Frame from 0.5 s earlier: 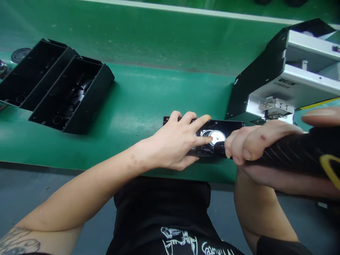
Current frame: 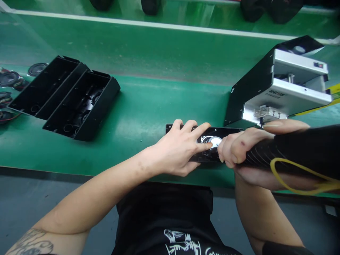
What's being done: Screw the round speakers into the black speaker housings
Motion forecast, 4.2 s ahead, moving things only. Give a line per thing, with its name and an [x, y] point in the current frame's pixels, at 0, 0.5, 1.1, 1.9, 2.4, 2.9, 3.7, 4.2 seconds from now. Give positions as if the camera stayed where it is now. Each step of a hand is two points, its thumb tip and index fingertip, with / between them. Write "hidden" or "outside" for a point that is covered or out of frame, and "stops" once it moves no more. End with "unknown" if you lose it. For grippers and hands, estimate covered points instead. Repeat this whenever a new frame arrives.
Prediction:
black electric screwdriver with yellow cord: hidden hidden hidden hidden hidden [330, 133] outside outside
left hand: [198, 161]/[212, 145] [187, 156]/[203, 139] [181, 153]/[197, 140] [183, 154]/[197, 140] [189, 160]/[198, 140] [189, 162]/[198, 140] [191, 162]/[198, 143] [190, 162]/[200, 143]

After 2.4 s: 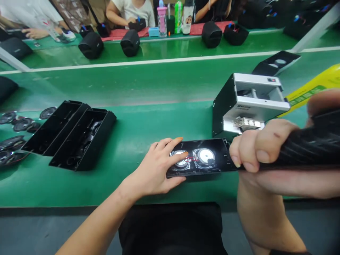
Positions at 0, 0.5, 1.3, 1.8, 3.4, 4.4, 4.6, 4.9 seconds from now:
black electric screwdriver with yellow cord: outside [254, 149] [258, 159] [261, 166] outside [257, 122] [205, 141] [193, 144]
black housing fitted with two speakers: [197, 157] [192, 158] [190, 159] [191, 159] [191, 161] [193, 159] [186, 159] [185, 160]
left hand: [182, 176]/[188, 156] [183, 178]/[188, 156] [184, 178]/[189, 158] [184, 178]/[190, 158] [170, 170]/[179, 158] [175, 179]/[179, 157] stops

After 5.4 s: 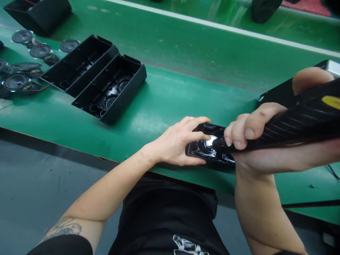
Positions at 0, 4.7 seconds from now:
black housing fitted with two speakers: [218, 145] [216, 57]
left hand: [204, 162]/[211, 141] [37, 71]/[30, 57]

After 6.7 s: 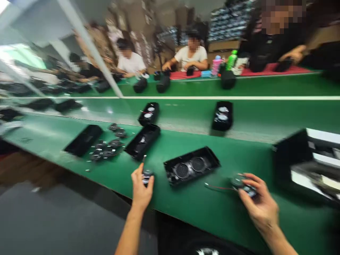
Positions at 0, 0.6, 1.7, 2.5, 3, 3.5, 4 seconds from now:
round speaker with red wire: [147, 178] [147, 186] [179, 165] [183, 165] stops
round speaker with red wire: hidden [249, 204] [203, 160] [203, 168] stops
left hand: [151, 173]/[143, 165] [149, 196]/[141, 180] [183, 169]/[180, 163] [186, 176]/[184, 165] stops

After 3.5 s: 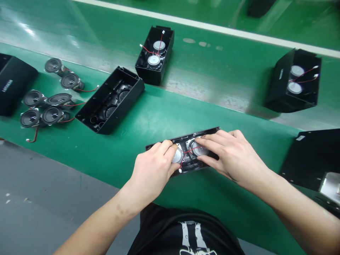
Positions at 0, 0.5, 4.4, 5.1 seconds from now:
black speaker housing: [184, 151] [183, 151] [247, 196] [247, 195]
round speaker with red wire: [176, 154] [175, 154] [234, 184] [234, 184]
round speaker with red wire: [198, 148] [196, 148] [255, 193] [255, 193]
left hand: [175, 163]/[177, 149] [176, 164]/[176, 149] [246, 219]/[264, 190] [242, 203]/[267, 197]

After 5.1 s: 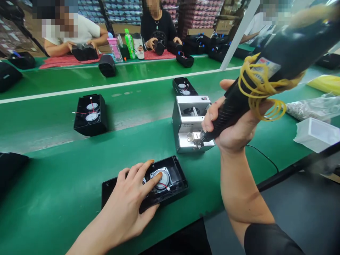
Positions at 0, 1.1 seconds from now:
black electric screwdriver with yellow cord: [252, 85] [182, 118]
right hand: [287, 98]/[221, 84] [212, 114]/[171, 104]

